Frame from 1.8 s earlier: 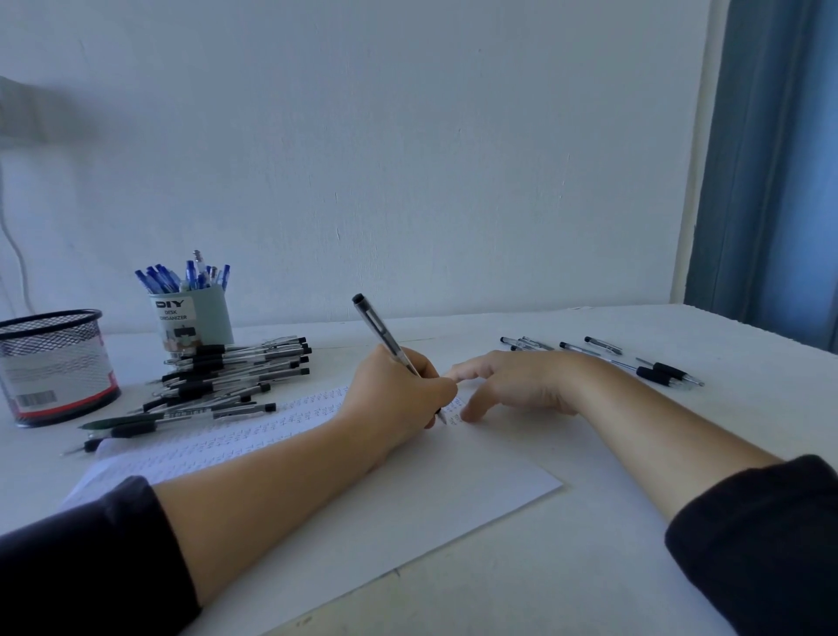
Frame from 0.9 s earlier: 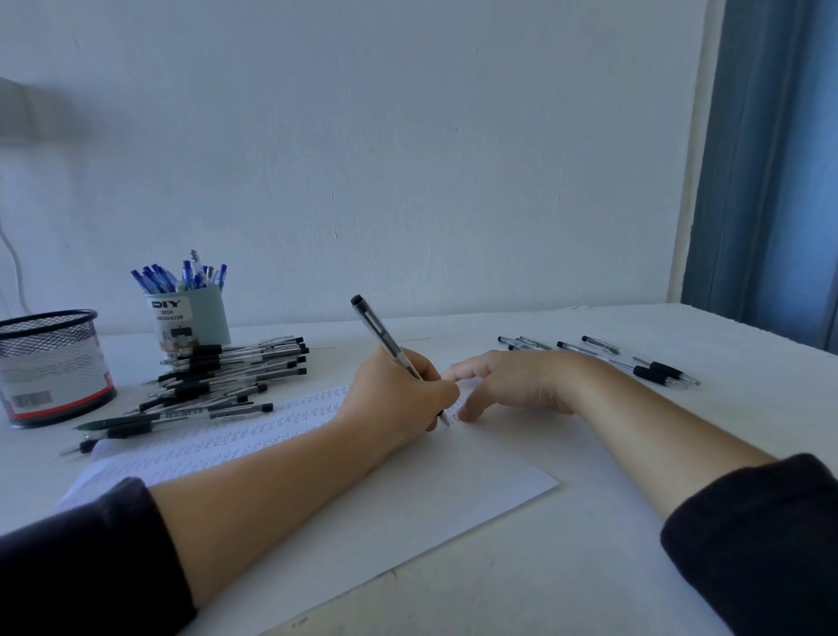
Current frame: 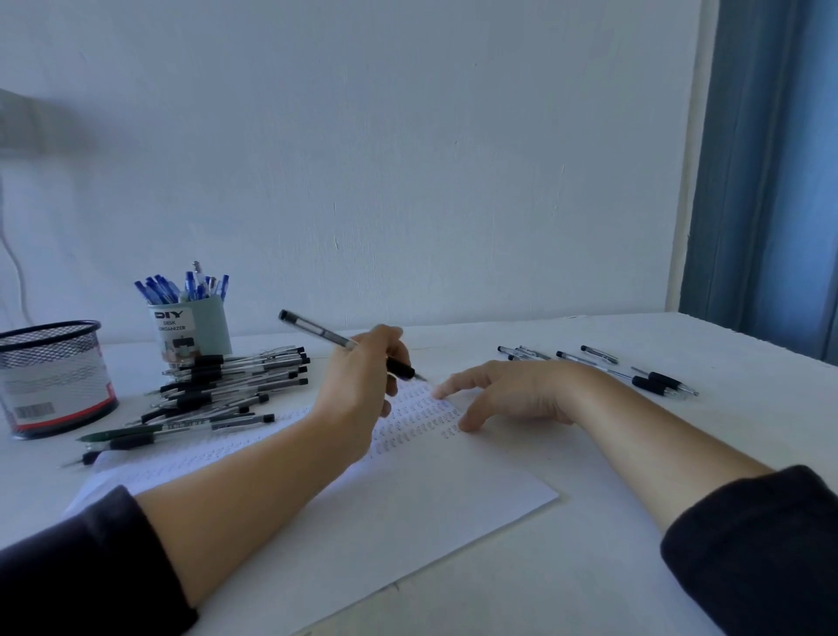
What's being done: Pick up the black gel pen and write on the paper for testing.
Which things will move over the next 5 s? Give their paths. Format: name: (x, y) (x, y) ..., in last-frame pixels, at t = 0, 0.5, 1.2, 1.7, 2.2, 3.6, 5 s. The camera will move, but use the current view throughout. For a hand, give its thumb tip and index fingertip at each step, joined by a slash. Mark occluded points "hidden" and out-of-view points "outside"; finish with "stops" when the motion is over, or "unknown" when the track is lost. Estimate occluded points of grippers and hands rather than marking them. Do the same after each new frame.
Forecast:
black gel pen with clear barrel: (355, 346) (359, 355) (387, 361) (490, 347) (569, 357) (554, 367) hidden
dark green pen: (157, 428) (157, 428) (157, 428) (157, 428) (157, 428) (283, 379) (408, 367)
left hand: (396, 338)/(407, 365) (361, 318)/(375, 331) (383, 334)/(384, 341) (391, 347)/(378, 332) (383, 358)/(396, 350) (262, 381)/(273, 382) (460, 384)/(446, 391)
right hand: (455, 428)/(424, 397) (453, 429)/(421, 399) (436, 373)/(436, 385) (499, 343)/(499, 353) (553, 341)/(556, 333) (423, 423)/(421, 392) (464, 421)/(436, 392)

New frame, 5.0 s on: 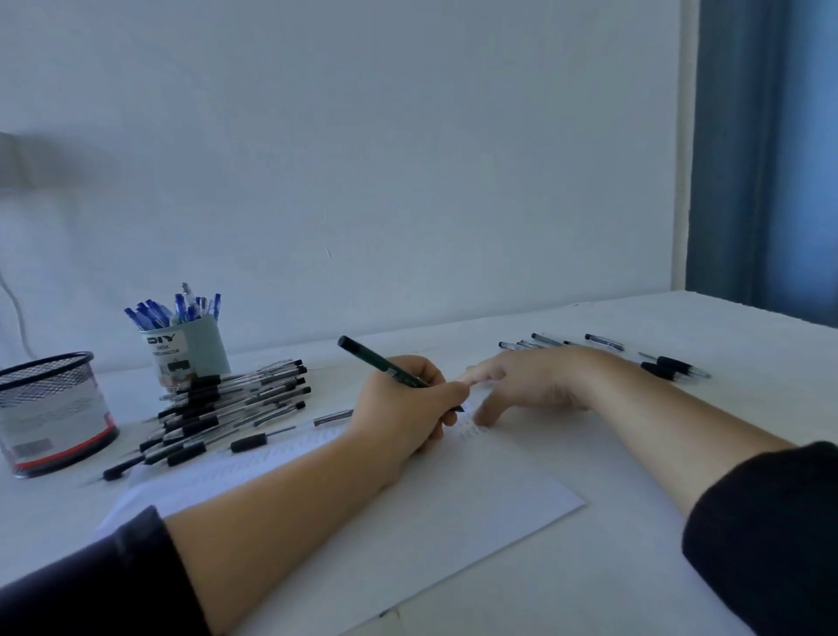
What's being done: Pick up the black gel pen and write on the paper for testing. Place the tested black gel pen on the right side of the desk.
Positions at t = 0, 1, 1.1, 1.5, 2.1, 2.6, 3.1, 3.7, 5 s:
dark green pen: (401, 375) (411, 373) (413, 374) (413, 374) (381, 360) (365, 326) outside hidden hidden
left hand: (459, 387)/(445, 395) (445, 405)/(446, 411) (448, 405)/(448, 410) (449, 404)/(448, 414) (427, 390)/(424, 396) (420, 331)/(422, 344) outside unknown
right hand: (467, 424)/(437, 396) (470, 422)/(439, 388) (470, 422)/(437, 389) (471, 422)/(441, 388) (467, 422)/(440, 387) (471, 347)/(460, 354) outside unknown

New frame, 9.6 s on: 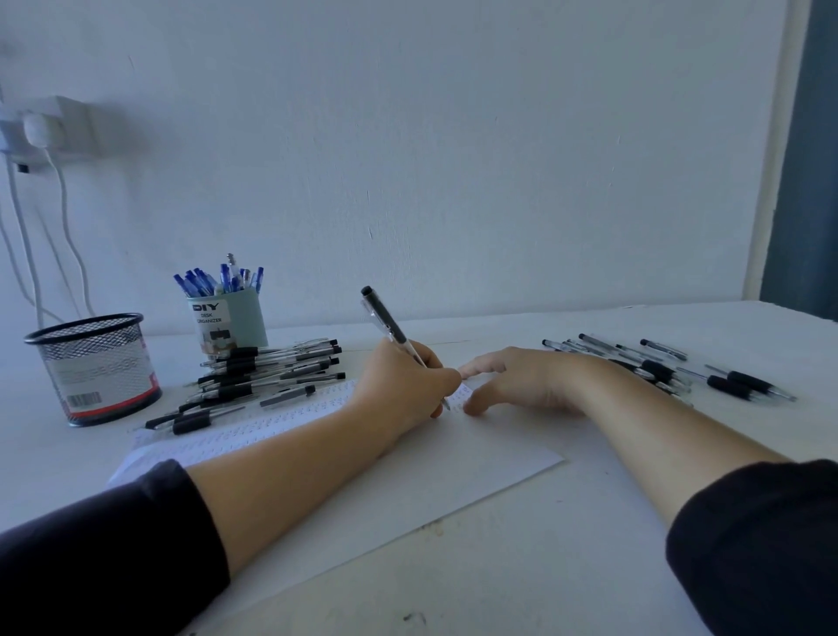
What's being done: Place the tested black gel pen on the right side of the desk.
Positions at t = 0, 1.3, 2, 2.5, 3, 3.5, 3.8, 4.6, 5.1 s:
black gel pen with clear barrel: (406, 346) (408, 347) (408, 343) (350, 338) (386, 347) (378, 344) (401, 338) (587, 370) (605, 376)
left hand: (443, 381)/(446, 390) (446, 380)/(448, 394) (444, 385)/(449, 395) (395, 325)/(408, 348) (377, 319)/(397, 325) (379, 318)/(389, 327) (397, 325)/(395, 324) (395, 342)/(410, 345) (296, 333)/(310, 340)
right hand: (463, 409)/(441, 383) (461, 407)/(441, 381) (461, 408)/(440, 379) (465, 406)/(446, 377) (475, 349)/(460, 373) (468, 344)/(463, 363) (414, 341)/(431, 349) (569, 363)/(565, 353) (447, 404)/(427, 379)

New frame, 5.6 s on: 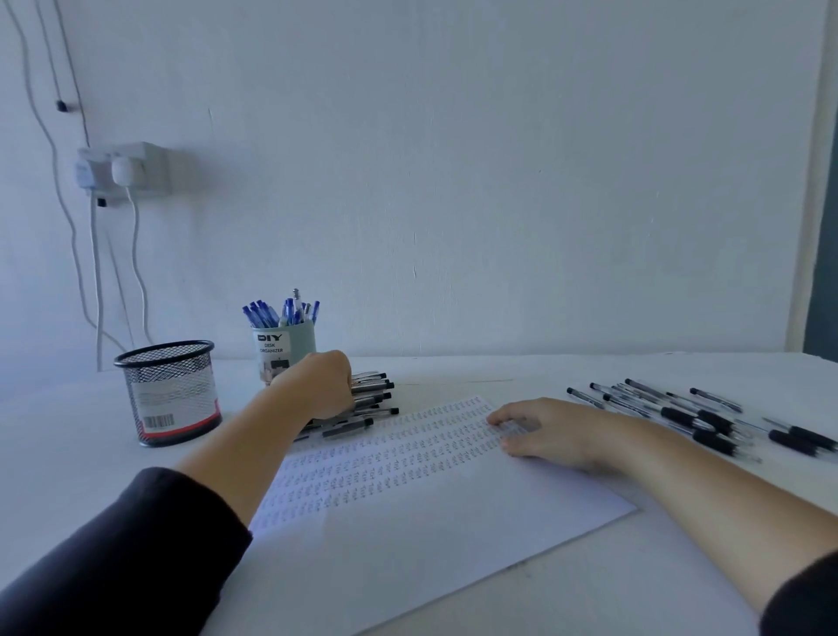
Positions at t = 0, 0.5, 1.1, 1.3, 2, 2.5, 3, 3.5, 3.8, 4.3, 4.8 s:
black gel pen with clear barrel: (327, 388) (337, 364) (370, 363) (364, 362) (408, 353) (462, 386) stops
left hand: (337, 397)/(339, 399) (349, 345)/(354, 344) (433, 368)/(392, 363) (424, 368)/(391, 361) (439, 311)/(439, 362) (501, 414)/(503, 416) (491, 423)/(495, 433) (493, 422)/(497, 434) (492, 419)/(495, 431) (495, 421)/(497, 435) (498, 424)/(502, 438)
right hand: (497, 445)/(478, 419) (499, 442)/(479, 416) (494, 442)/(478, 417) (495, 442)/(479, 417) (527, 447)/(499, 419) (517, 457)/(496, 416) stops

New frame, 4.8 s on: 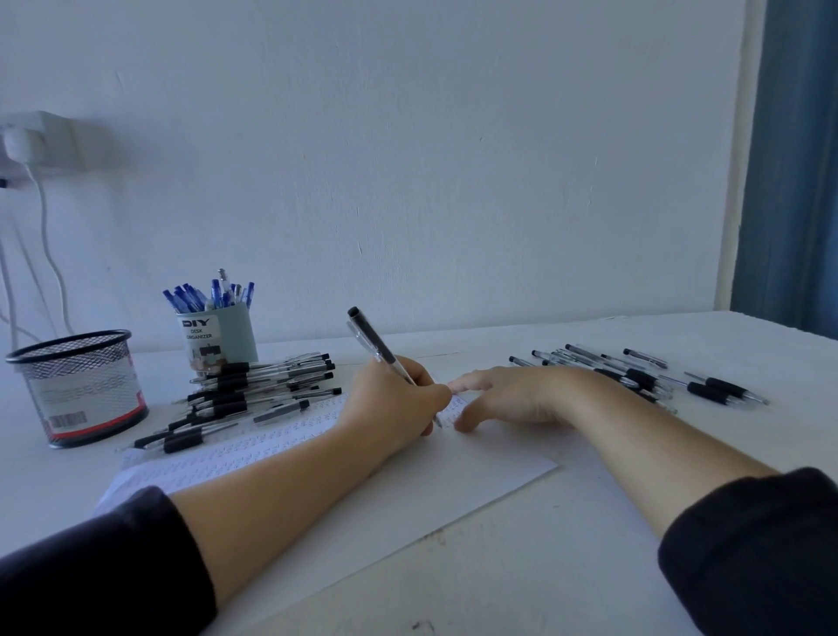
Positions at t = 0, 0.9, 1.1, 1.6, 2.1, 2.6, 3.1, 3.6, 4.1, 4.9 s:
black gel pen with clear barrel: (395, 366) (355, 353) (333, 336) (358, 351) (358, 355) (362, 342) (496, 324) (612, 362) hidden hidden
left hand: (433, 396)/(435, 409) (402, 343)/(407, 370) (374, 339)/(385, 346) (347, 324)/(369, 326) (352, 340)/(373, 340) (343, 317)/(352, 314) (398, 349)/(392, 338) (402, 373)/(410, 367) (392, 357)/(404, 361) (278, 416)/(271, 405)
right hand: (451, 424)/(434, 388) (453, 422)/(435, 387) (454, 422)/(434, 386) (453, 424)/(433, 387) (452, 423)/(433, 387) (402, 353)/(402, 365) (519, 326)/(504, 327) (594, 373)/(600, 357) (434, 375)/(437, 338) (434, 422)/(424, 390)

